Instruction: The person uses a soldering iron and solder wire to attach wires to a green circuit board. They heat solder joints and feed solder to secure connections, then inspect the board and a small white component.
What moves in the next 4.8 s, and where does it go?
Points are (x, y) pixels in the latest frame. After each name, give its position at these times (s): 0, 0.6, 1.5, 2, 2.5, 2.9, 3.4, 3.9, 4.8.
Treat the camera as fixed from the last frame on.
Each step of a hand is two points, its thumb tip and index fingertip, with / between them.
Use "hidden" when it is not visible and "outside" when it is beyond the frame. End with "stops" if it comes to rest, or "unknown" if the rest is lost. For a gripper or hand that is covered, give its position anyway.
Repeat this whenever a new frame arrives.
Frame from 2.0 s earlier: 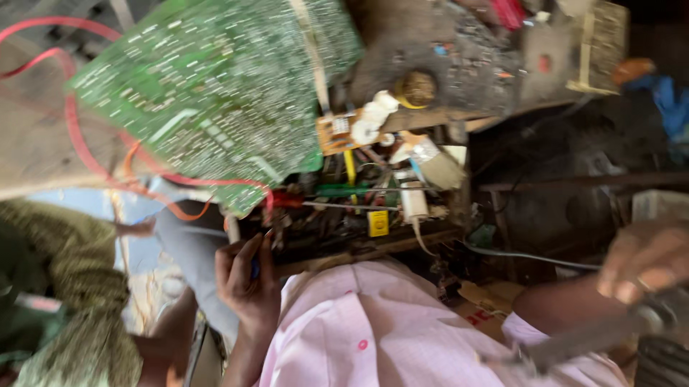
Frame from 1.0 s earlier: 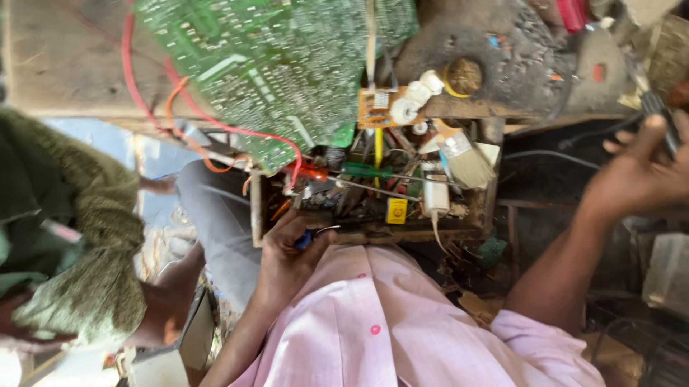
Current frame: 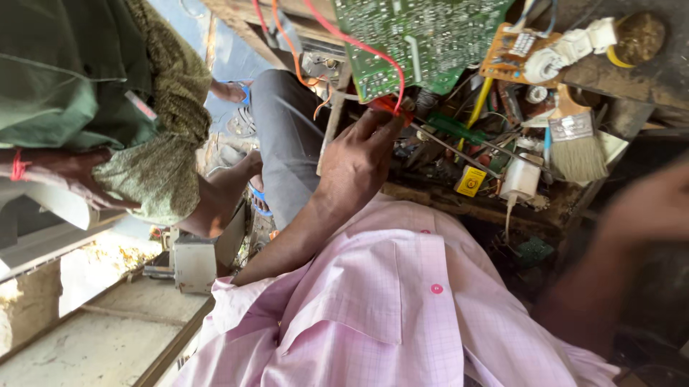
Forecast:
blue solder wire spool: (375, 156) (378, 122) (450, 90) (611, 79) outside outside stops
red lead wire: (361, 45) (358, 13) outside outside outside outside outside outside outside
small orange board with white socket: (540, 56) (540, 56) (540, 56) (540, 56) (540, 56) (540, 56) outside outside outside
left hand: (392, 143)/(404, 115) (419, 115)/(415, 98) (483, 102)/(471, 54) (498, 102)/(492, 40) (525, 119)/(548, 71) (532, 105)/(579, 69) (633, 32)/outside outside outside
right hand: (629, 153)/(657, 141) (457, 157)/(472, 144) (459, 137)/(506, 88) (559, 103)/(594, 74) outside (620, 43)/outside (654, 44)/outside (647, 1)/outside outside

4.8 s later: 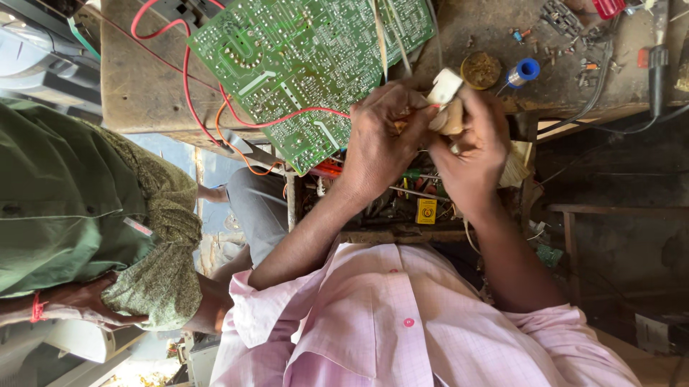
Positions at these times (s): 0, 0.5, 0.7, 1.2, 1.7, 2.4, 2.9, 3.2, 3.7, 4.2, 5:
soldering iron: (658, 55) (658, 55) (658, 55) (658, 55) (658, 55) (658, 55) (658, 55) (658, 55) outside outside outside
red lead wire: (301, 111) (318, 118) (324, 119) (340, 137) (350, 161) (357, 173) (359, 172) (340, 183) (348, 195) (347, 203) (362, 219)
small orange board with white socket: (441, 102) (455, 98) (461, 99) (470, 111) (474, 123) (478, 129) (478, 129) (442, 139) (451, 145) (451, 154) (446, 167)
left hand: (431, 112)/(423, 109) (445, 100)/(435, 102) (454, 98)/(444, 102) (470, 117)/(461, 118) (483, 136)/(473, 141) (492, 149)/(483, 151) (492, 151)/(483, 152) (469, 159)/(459, 161) (475, 172)/(466, 173) (473, 181)/(462, 181) (474, 196)/(465, 198)
right hand: (432, 130)/(462, 82) (443, 116)/(470, 83) (449, 117)/(476, 81) (461, 132)/(491, 96) (473, 155)/(505, 118) (477, 169)/(512, 133) (485, 168)/(536, 127) (639, 151)/outside (684, 148)/outside outside outside

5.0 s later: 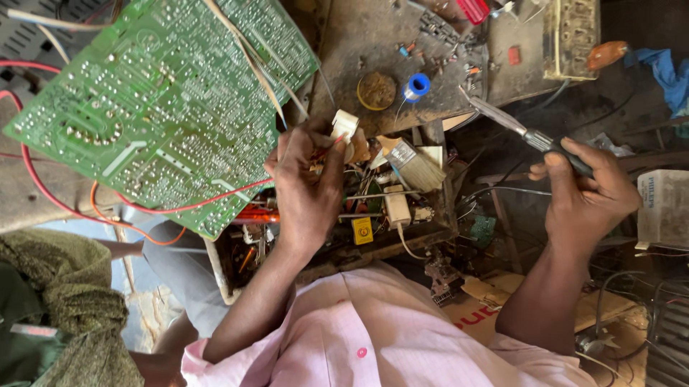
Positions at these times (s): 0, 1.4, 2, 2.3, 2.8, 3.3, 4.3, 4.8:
soldering iron: (534, 138) (479, 171) (476, 173) (476, 169) (481, 163) (500, 177) (472, 145) (455, 146)
red lead wire: (213, 200) (222, 212) (231, 210) (236, 206) (243, 200) (263, 187) (281, 150) (279, 139)
small orange board with white socket: (343, 135) (352, 148) (357, 148) (360, 145) (364, 141) (385, 131) (397, 93) (395, 82)
left hand: (341, 145)/(330, 150) (349, 158)/(339, 160) (358, 157)/(346, 160) (360, 156)/(349, 159) (363, 150)/(355, 154) (381, 139)/(374, 147) (395, 101)/(388, 110) (393, 92)/(385, 98)
right hand: (552, 154)/(560, 146) (495, 184)/(505, 177) (488, 186)/(501, 176) (493, 180)/(502, 171) (503, 169)/(504, 163) (529, 190)/(528, 178) (487, 162)/(503, 148) (462, 169)/(478, 156)

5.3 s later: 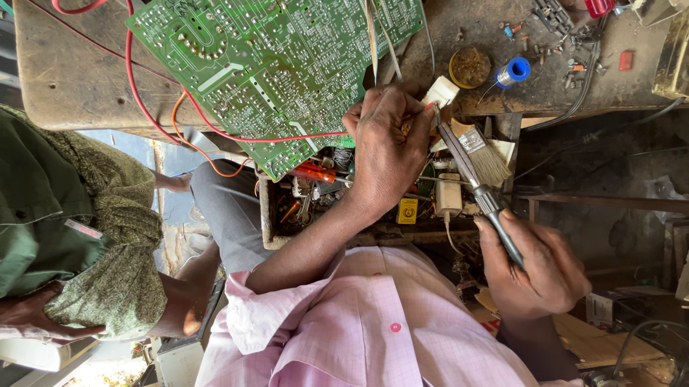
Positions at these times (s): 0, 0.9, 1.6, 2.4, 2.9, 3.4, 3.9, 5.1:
soldering iron: (484, 198) (506, 196) (515, 195) (517, 188) (515, 178) (519, 171) (526, 170) (539, 160)
red lead wire: (286, 139) (297, 138) (302, 138) (301, 133) (298, 127) (301, 121) (304, 121) (309, 115)
small orange board with white socket: (436, 102) (448, 104) (454, 101) (455, 97) (452, 90) (455, 85) (460, 84) (465, 79)
left hand: (430, 113)/(420, 120) (442, 113)/(432, 120) (449, 111)/(439, 115) (446, 105)/(437, 115) (444, 100)/(435, 109) (446, 96)/(438, 103) (451, 94)/(442, 102) (453, 88)/(446, 97)
right hand: (486, 221)/(508, 213) (501, 219)/(526, 213) (506, 220)/(530, 213) (512, 215)/(537, 206) (510, 208)/(537, 198) (510, 202)/(539, 193) (515, 201)/(543, 190) (527, 195)/(554, 188)

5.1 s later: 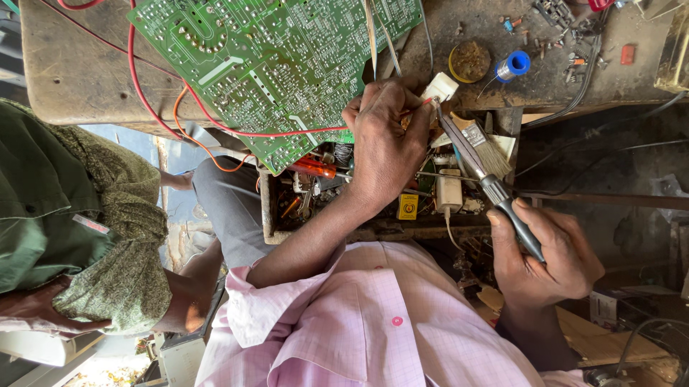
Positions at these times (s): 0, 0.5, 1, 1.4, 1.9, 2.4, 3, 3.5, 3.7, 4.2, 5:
soldering iron: (493, 187) (624, 190) (665, 87) (632, 34) outside stops
red lead wire: (287, 133) (287, 127) (263, 131) (279, 120) (275, 113) (277, 115) (265, 107) (260, 96) (259, 93) (254, 82) (247, 52)
small orange board with white socket: (437, 99) (435, 94) (416, 98) (425, 88) (423, 81) (420, 72) (411, 69) (405, 67) (402, 64) (394, 60) (390, 47)
left hand: (427, 107)/(420, 116) (424, 100)/(417, 106) (413, 106)/(403, 107) (411, 95)/(404, 94) (408, 86)/(402, 89) (406, 73)/(396, 73) (390, 63)/(388, 53) (386, 54)/(388, 43) (381, 51)/(385, 37) (372, 40)/(374, 20) (360, 31)/(364, 7)
right hand: (498, 213)/(522, 207) (644, 215)/(652, 214) (669, 109)/(685, 99) (629, 63)/(645, 52) (476, 86)/(494, 55) (433, 69)/(437, 37) (412, 66)/(419, 25) (408, 60)/(416, 26) (408, 60)/(412, 28) (408, 30)/(408, 13) (398, 18)/outside

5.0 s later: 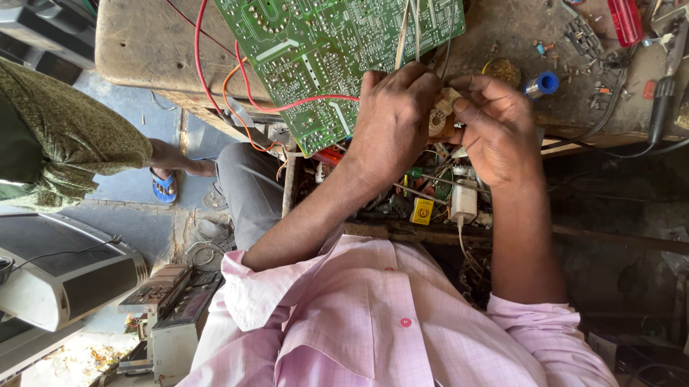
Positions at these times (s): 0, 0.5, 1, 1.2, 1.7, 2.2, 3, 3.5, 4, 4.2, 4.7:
red lead wire: (310, 99) (308, 99) (357, 23) (357, 23) (357, 23) (357, 23) outside (243, 25) (253, 33) (265, 59) (292, 56)
small orange board with white socket: (441, 115) (440, 106) (442, 97) (448, 86) (469, 59) stops
large green circuit board: (336, 47) (336, 47) (336, 47) (336, 47) (336, 47) (336, 47) outside outside outside outside outside
orange lead wire: (239, 120) (239, 120) (239, 120) (239, 120) (269, 60) (211, 37) (58, 4) (7, 87) (189, 106) (194, 119) (285, 107)
left hand: (424, 107)/(432, 90) (422, 94)/(437, 72) (360, 86)/(352, 41) (243, 82)/(205, 52) (277, 77)/(253, 63) (218, 53)/(203, 29) (65, 11)/outside (11, 107)/outside (163, 87)/(134, 42) (127, 76)/(93, 40) (227, 87)/(219, 72)
right hand: (459, 102)/(455, 85) (467, 88)/(452, 80) (476, 77)/(471, 68) (485, 67)/(485, 61) (514, 30)/(522, 15) (344, 88)/(372, 22) (275, 69)/(264, 15) (224, 41)/(213, 13) (268, 41)/(251, 6) (282, 65)/(263, 35) (310, 142)/(305, 124)

